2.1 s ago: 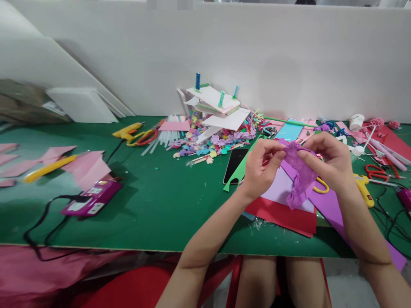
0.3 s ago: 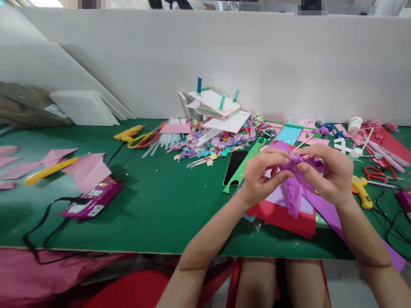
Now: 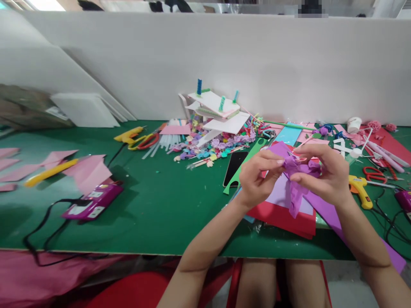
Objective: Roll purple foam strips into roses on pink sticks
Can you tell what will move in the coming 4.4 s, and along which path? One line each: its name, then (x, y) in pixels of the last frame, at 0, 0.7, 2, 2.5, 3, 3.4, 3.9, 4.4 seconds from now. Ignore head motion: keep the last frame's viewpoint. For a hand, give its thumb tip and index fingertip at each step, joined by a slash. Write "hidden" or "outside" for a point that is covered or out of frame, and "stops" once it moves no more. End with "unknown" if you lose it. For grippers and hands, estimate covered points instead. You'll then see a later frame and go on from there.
left hand: (285, 169)/(285, 168) (282, 163)/(278, 163) (274, 159)/(270, 158) (275, 164)/(281, 163) (281, 175)/(282, 172) (281, 190)/(283, 177) (290, 191)/(278, 178) (284, 174)/(287, 171)
right hand: (288, 175)/(291, 158) (299, 165)/(295, 165) (289, 176)/(294, 167) (296, 162)/(295, 161) (297, 171)/(298, 173) (298, 173)/(298, 176) (299, 173)/(300, 176) (300, 171)/(302, 178)

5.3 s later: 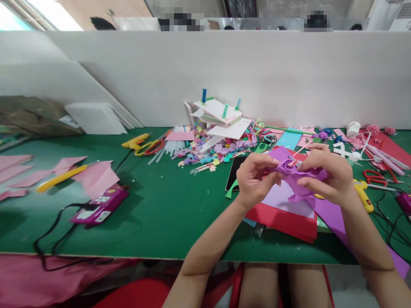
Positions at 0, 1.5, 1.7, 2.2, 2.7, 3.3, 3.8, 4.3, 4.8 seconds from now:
left hand: (288, 180)/(278, 167) (283, 164)/(282, 160) (283, 166)/(284, 170) (288, 169)/(291, 164) (279, 164)/(276, 165) (280, 162)/(275, 162) (280, 160)/(276, 160) (279, 158)/(276, 159) (278, 157)/(273, 156)
right hand: (294, 182)/(296, 176) (300, 164)/(295, 164) (298, 166)/(295, 166) (291, 173)/(298, 165) (299, 167)/(300, 169) (303, 162)/(298, 164) (306, 158)/(312, 175) (302, 167)/(301, 170) (308, 164)/(306, 163)

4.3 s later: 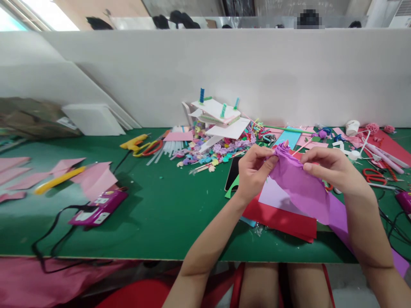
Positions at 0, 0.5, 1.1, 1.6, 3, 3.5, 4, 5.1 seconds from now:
left hand: (277, 158)/(274, 158) (276, 156)/(271, 156) (274, 158)/(270, 158) (275, 165)/(273, 162) (287, 171)/(291, 160) (286, 170)/(283, 161) (276, 158)/(273, 151) (273, 159)/(270, 152)
right hand: (300, 167)/(299, 169) (306, 163)/(304, 162) (300, 165)/(301, 163) (300, 168)/(300, 170) (298, 167)/(292, 157) (293, 165)/(298, 159) (286, 174)/(294, 152) (292, 162)/(289, 164)

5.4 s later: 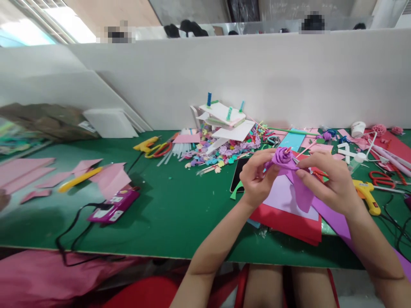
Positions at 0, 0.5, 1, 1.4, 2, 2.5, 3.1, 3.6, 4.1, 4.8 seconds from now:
left hand: (278, 167)/(278, 158) (278, 169)/(277, 156) (279, 166)/(286, 151) (276, 163)/(272, 151) (276, 163)/(276, 159) (273, 165)/(277, 163) (275, 161)/(278, 156) (279, 163)/(281, 153) (281, 164)/(284, 153) (280, 165)/(285, 153)
right hand: (298, 171)/(295, 173) (294, 185)/(292, 186) (296, 179)/(295, 183) (300, 172)/(297, 177) (303, 162)/(299, 163) (298, 166)/(294, 167) (300, 164)/(290, 154) (297, 166)/(287, 157) (296, 167)/(286, 159) (294, 168)/(292, 170)

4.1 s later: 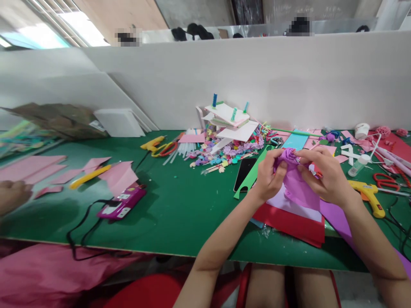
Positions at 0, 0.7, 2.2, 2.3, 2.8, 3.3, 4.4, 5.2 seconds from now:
left hand: (285, 164)/(289, 153) (285, 165)/(290, 153) (287, 179)/(293, 157) (285, 176)/(289, 161) (293, 165)/(295, 163) (284, 156)/(287, 151) (285, 171)/(284, 168) (292, 180)/(279, 177)
right hand: (301, 167)/(291, 159) (299, 168)/(296, 170) (298, 169)/(302, 168) (298, 170)/(303, 168) (300, 166)/(308, 162) (292, 169)/(295, 161) (299, 170)/(302, 172) (306, 187)/(310, 183)

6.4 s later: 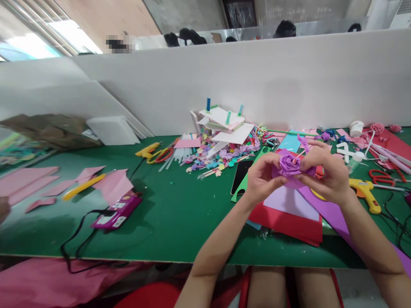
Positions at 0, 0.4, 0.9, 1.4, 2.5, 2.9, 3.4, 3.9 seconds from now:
left hand: (290, 183)/(281, 170) (276, 169)/(275, 166) (276, 164)/(272, 161) (287, 176)/(280, 166) (286, 177)/(285, 183) (278, 172)/(275, 164) (287, 181)/(287, 177) (282, 185)/(285, 177)
right hand: (296, 173)/(301, 175) (292, 180)/(298, 172) (297, 170)/(299, 171) (297, 170)/(298, 170) (289, 180)/(297, 181) (303, 176)/(303, 177) (299, 176)/(301, 179) (298, 177)/(302, 181)

